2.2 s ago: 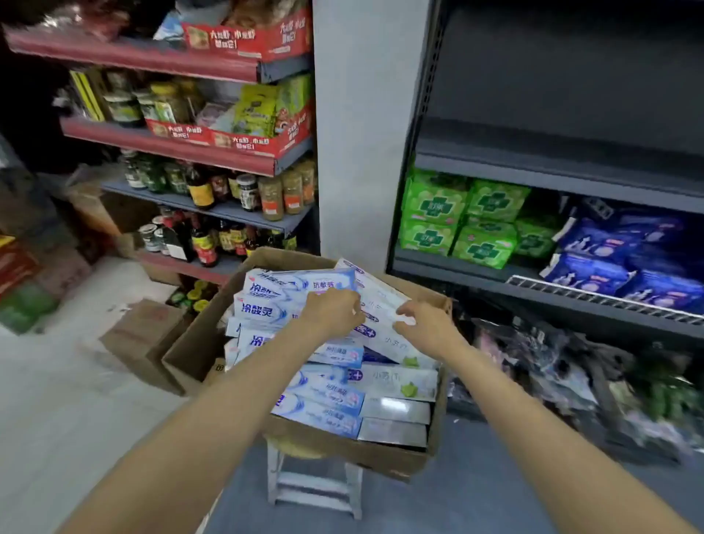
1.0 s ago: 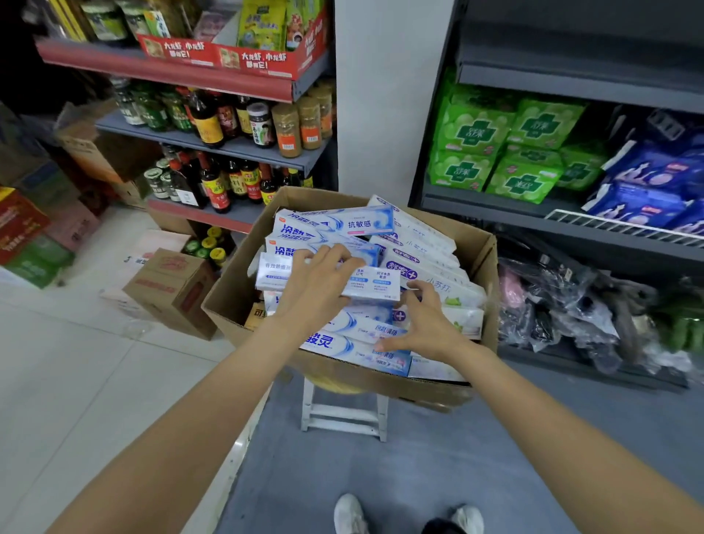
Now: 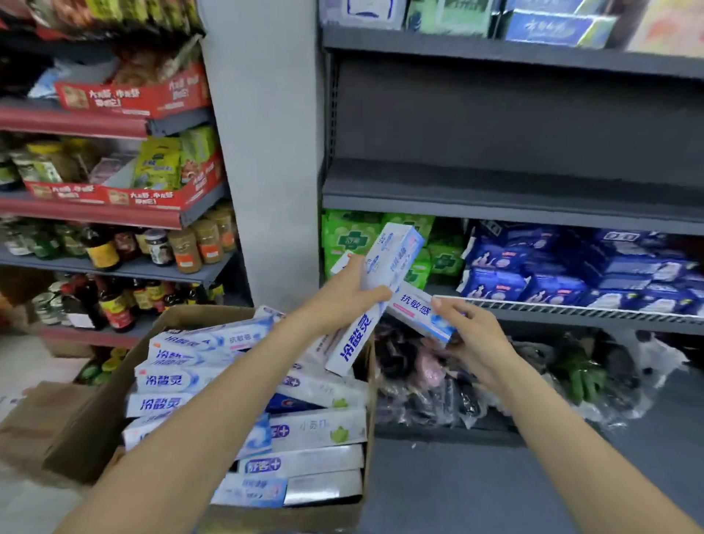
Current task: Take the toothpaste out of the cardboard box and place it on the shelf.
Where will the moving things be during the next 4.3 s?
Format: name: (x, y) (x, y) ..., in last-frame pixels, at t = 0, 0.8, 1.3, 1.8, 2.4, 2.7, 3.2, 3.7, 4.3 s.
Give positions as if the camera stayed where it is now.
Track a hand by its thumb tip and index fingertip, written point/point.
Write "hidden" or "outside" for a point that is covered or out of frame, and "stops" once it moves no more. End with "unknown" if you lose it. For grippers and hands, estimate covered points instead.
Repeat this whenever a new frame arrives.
white and blue toothpaste box: (374, 297) outside outside outside outside outside outside outside outside
white and blue toothpaste box: (404, 302) outside outside outside outside outside stops
left hand: (393, 288)/(376, 276) outside outside outside outside outside/(703, 164) outside/(703, 166) (695, 173)/(683, 153) outside
right hand: (430, 302)/(425, 307) outside outside outside outside outside outside outside outside

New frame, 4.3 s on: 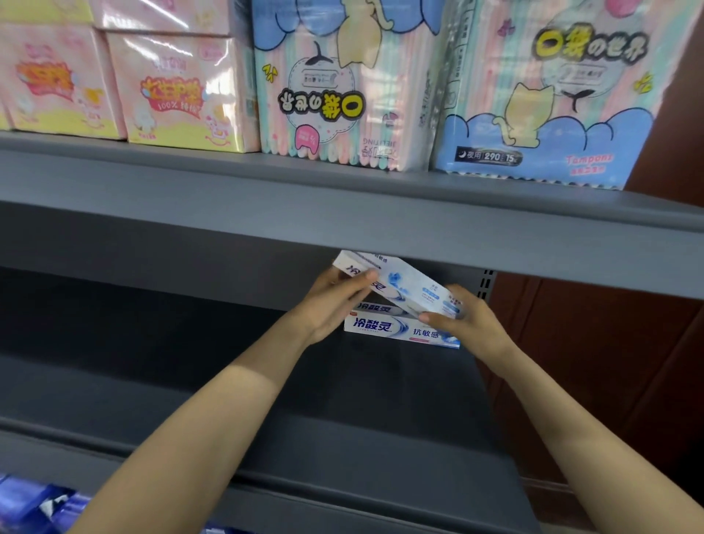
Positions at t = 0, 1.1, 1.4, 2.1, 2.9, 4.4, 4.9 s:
white and blue toothpaste box: (398, 284) (426, 315) (425, 324) (411, 340) (405, 341) stops
left hand: (377, 281)/(377, 271) (426, 346)/(392, 326) (385, 315)/(353, 260) (355, 323)/(353, 315) (267, 320)/(269, 306) outside outside
right hand: (415, 319)/(429, 304) (425, 304)/(425, 299) (407, 304)/(404, 277) (388, 331)/(375, 306) (289, 330)/(290, 324) outside outside

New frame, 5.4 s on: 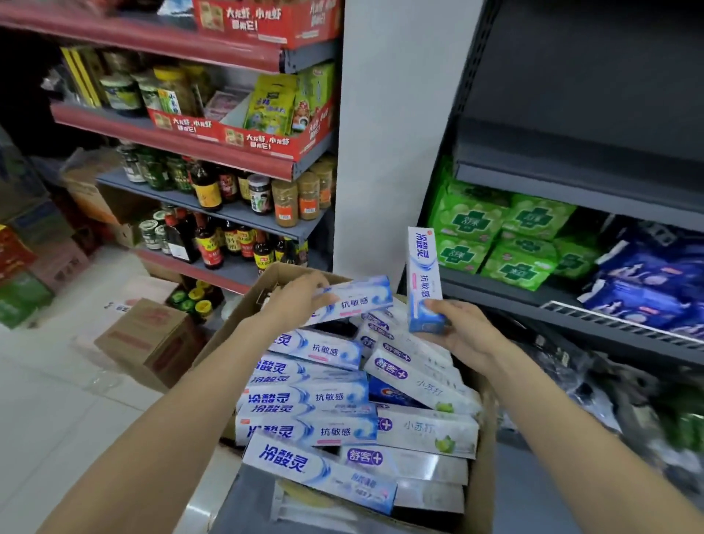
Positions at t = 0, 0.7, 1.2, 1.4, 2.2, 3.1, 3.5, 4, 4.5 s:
white and blue toothpaste box: (424, 279) outside outside outside outside outside outside stops
white and blue toothpaste box: (336, 301) outside outside outside outside outside outside outside outside
left hand: (336, 295)/(328, 294) outside outside outside outside outside outside outside outside
right hand: (422, 307)/(418, 310) outside outside outside outside outside outside outside outside

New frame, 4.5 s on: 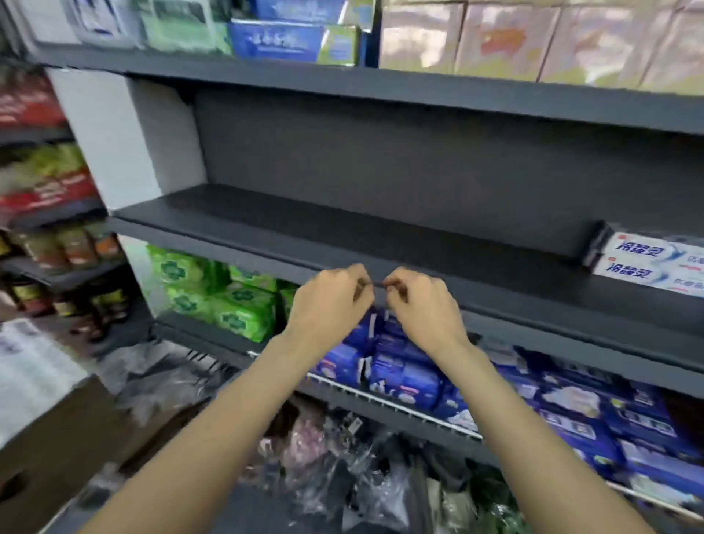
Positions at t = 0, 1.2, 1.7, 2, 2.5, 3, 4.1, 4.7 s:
white and blue toothpaste box: hidden outside outside outside outside outside (578, 293) outside
white and blue toothpaste box: hidden outside outside outside outside outside (503, 252) (680, 269)
left hand: (372, 283)/(368, 283) outside outside outside outside outside (509, 252)/(503, 235) (674, 265)/(667, 246)
right hand: (394, 287)/(383, 279) outside outside outside outside outside/(1, 324) (587, 277)/(581, 290) outside

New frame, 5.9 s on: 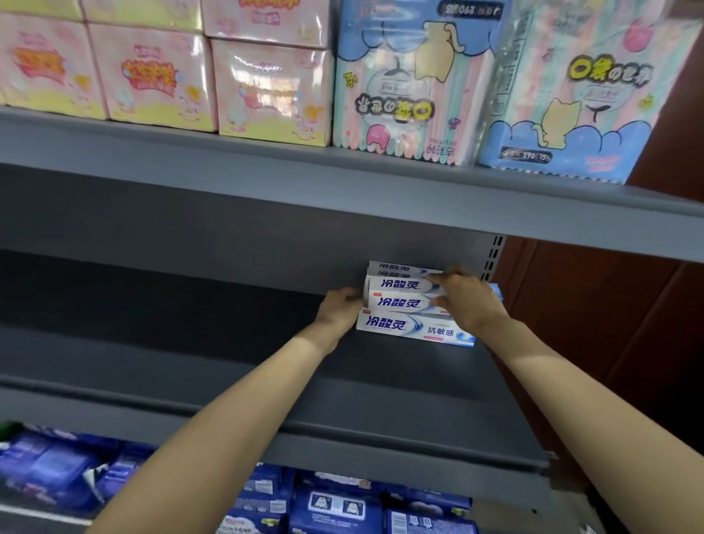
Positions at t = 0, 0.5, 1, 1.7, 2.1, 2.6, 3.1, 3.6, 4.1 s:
left hand: (366, 300)/(367, 297) (362, 301)/(367, 296) (201, 328)/(207, 320) outside outside unknown
right hand: (433, 297)/(425, 272) (426, 300)/(414, 273) (237, 335)/(227, 322) outside outside outside outside outside outside

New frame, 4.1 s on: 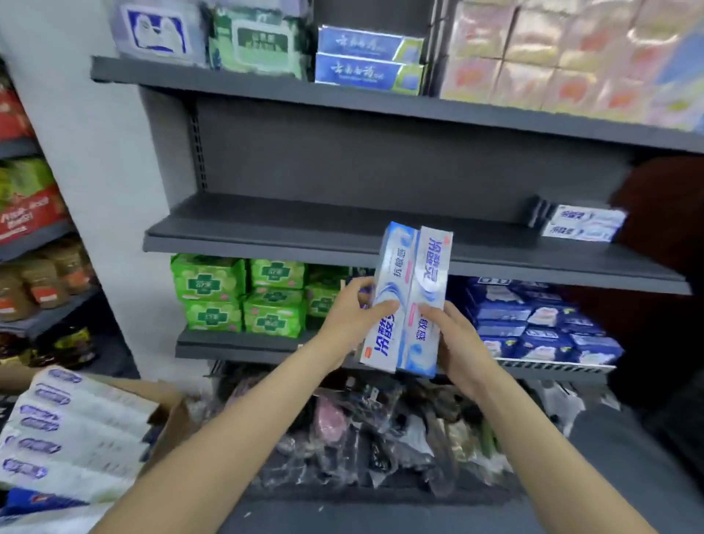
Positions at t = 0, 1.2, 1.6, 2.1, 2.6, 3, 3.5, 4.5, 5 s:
white and blue toothpaste box: (426, 301) (591, 231) (586, 234) (594, 235) (597, 236) (597, 236) (597, 236) hidden hidden
white and blue toothpaste box: (389, 297) (569, 211) (589, 211) (603, 210) (601, 218) (607, 218) (623, 213) hidden hidden
left hand: (395, 303)/(382, 284) (570, 214)/(554, 206) (581, 217)/(569, 205) (589, 214)/(588, 198) (596, 217)/(599, 202) (595, 213)/(595, 199) (562, 220)/(554, 219) (34, 474)/(24, 491) outside
right hand: (417, 307)/(413, 301) (600, 235)/(595, 224) (594, 235)/(587, 223) (607, 228)/(615, 216) (614, 228)/(623, 210) (617, 229)/(620, 213) (573, 233)/(563, 223) (96, 469)/(90, 458) outside

